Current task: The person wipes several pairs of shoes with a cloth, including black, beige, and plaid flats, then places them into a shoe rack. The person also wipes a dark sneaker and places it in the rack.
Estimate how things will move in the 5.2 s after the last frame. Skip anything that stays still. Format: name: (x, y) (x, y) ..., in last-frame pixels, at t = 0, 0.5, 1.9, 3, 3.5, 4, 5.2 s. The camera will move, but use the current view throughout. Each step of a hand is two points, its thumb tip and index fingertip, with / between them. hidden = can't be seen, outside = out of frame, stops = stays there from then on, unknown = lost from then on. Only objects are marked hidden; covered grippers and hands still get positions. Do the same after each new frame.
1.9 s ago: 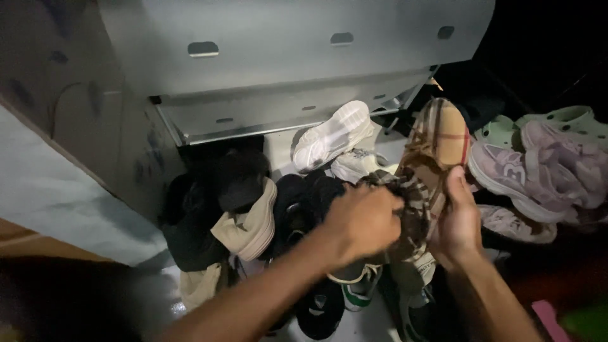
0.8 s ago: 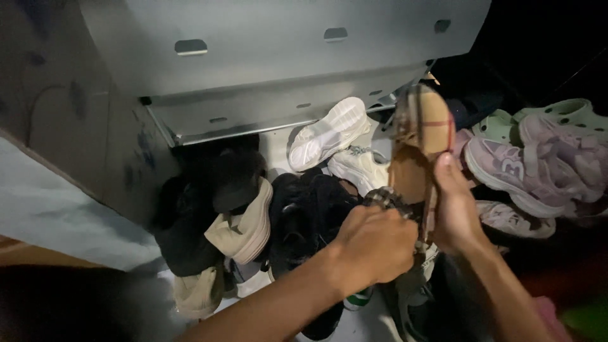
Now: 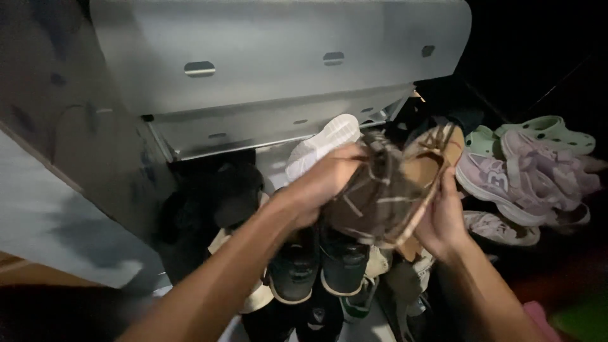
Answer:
beige plaid flat shoe: (429, 181) (413, 203) outside outside outside stops
dark checked cloth: (375, 195) (342, 228) hidden hidden (326, 215) stops
left hand: (378, 167)/(380, 167) (329, 223)/(331, 208) outside outside (451, 15)/outside (380, 99)/(379, 78) (266, 11)/outside
right hand: (450, 160)/(403, 160) (409, 214)/(411, 188) outside outside (455, 14)/(448, 10) (371, 92)/(372, 78) outside

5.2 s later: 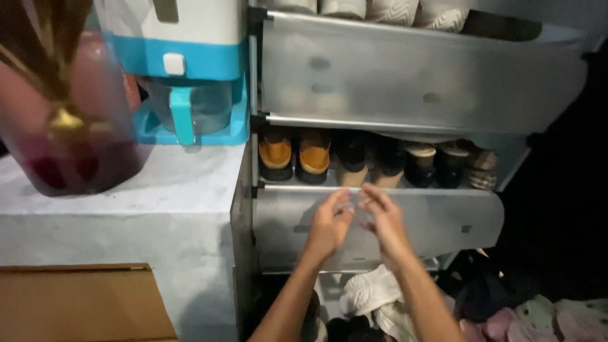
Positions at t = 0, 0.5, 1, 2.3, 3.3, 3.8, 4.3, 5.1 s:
translucent plastic rack flap: (380, 226) (380, 226) (380, 226) (380, 226) (380, 226) (380, 226) (399, 213) hidden
translucent plastic rack flap: hidden hidden hidden (423, 107) (417, 155) (412, 155) (412, 155) (420, 151)
translucent plastic rack flap: (418, 78) (418, 78) (418, 78) (430, 64) (422, 75) stops
left hand: (351, 210)/(347, 189) (338, 120)/(312, 130) (346, 117)/(318, 112) (354, 126)/(355, 104) (330, 201)/(332, 199) (305, 236)/(325, 207) (313, 202)/(323, 192) (339, 168)/(354, 158)
right hand: (363, 202)/(362, 186) (411, 109)/(417, 124) (417, 107)/(423, 114) (418, 81)/(423, 63) (399, 144)/(401, 110) (396, 191)/(403, 180) (406, 240)/(402, 231) (391, 186)/(400, 157)

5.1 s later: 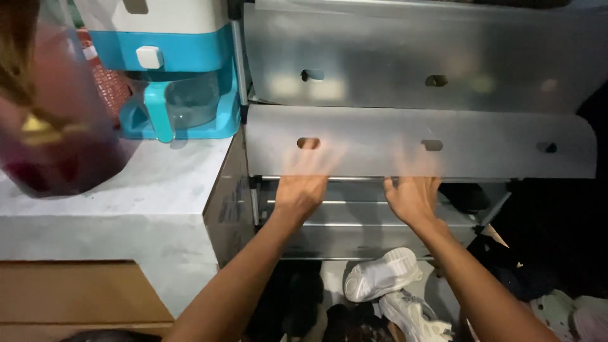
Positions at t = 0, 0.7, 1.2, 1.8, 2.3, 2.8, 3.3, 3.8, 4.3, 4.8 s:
dark checked cloth: (359, 325) (359, 325) (359, 325) (359, 325) (359, 325) (359, 325) (359, 325) (359, 325) (359, 325) (361, 309)
black slip-on shoe: (302, 294) (302, 294) (302, 294) (302, 294) (302, 294) (302, 294) (291, 298) (337, 281) (438, 291) (440, 308)
translucent plastic rack flap: (418, 144) (409, 147) (402, 150) (385, 160) stops
left hand: (325, 165)/(341, 155) (321, 174)/(337, 145) (311, 228)/(315, 193) (313, 215)/(319, 203) (327, 237)/(335, 229) (307, 295)/(301, 298) (310, 292)/(315, 290) (344, 280)/(346, 256) outside/(387, 332) (374, 309)/(367, 295)
right hand: (387, 180)/(398, 150) (391, 163)/(393, 123) (383, 180)/(387, 144) (385, 190)/(397, 170) (369, 239)/(371, 223) (349, 288)/(344, 280) (320, 281)/(323, 277) (364, 255)/(343, 267) (447, 290)/(439, 284) (438, 290)/(437, 292)

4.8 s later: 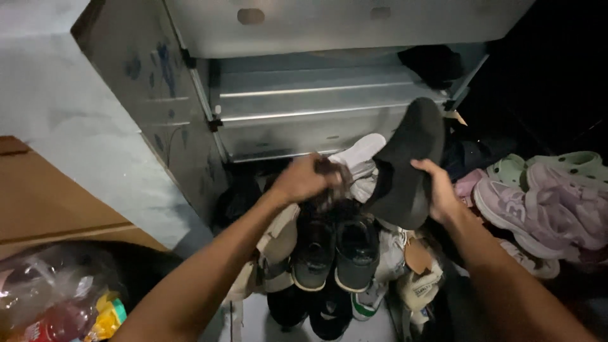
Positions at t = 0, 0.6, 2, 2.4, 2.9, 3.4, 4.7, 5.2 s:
dark checked cloth: (330, 182) (325, 105) (360, 147) (344, 150) (361, 148) (356, 128) (373, 154) (328, 154)
black slip-on shoe: (409, 166) (345, 160) (360, 155) (381, 146) (386, 118) (390, 114) (403, 131) (407, 147)
left hand: (343, 180)/(335, 172) (341, 146)/(335, 88) (363, 180)/(385, 154) (331, 135)/(344, 117) (368, 190)/(377, 163) (360, 179)/(383, 137) (368, 202)/(394, 168) (337, 161)/(326, 133)
right hand: (407, 156)/(405, 162) (364, 141)/(360, 135) (394, 144)/(377, 137) (413, 122)/(388, 129) (411, 108)/(414, 110) (391, 123)/(400, 121) (431, 117)/(403, 123) (463, 132)/(421, 134)

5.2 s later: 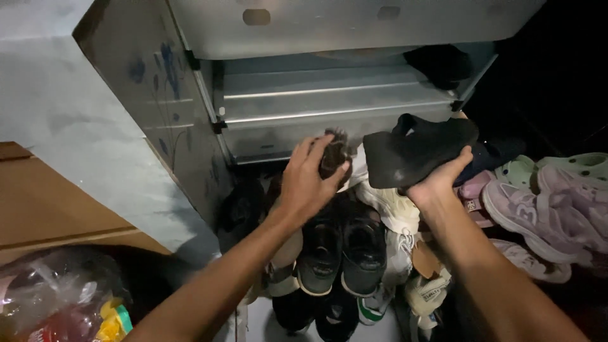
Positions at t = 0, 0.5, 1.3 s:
dark checked cloth: (335, 157) (359, 151) (360, 168)
black slip-on shoe: (418, 150) (430, 130) (382, 152)
left hand: (344, 163)/(333, 135) (371, 184)/(370, 154) (368, 152)/(357, 148)
right hand: (475, 134)/(429, 135) (477, 119)/(432, 124) (397, 126)/(377, 142)

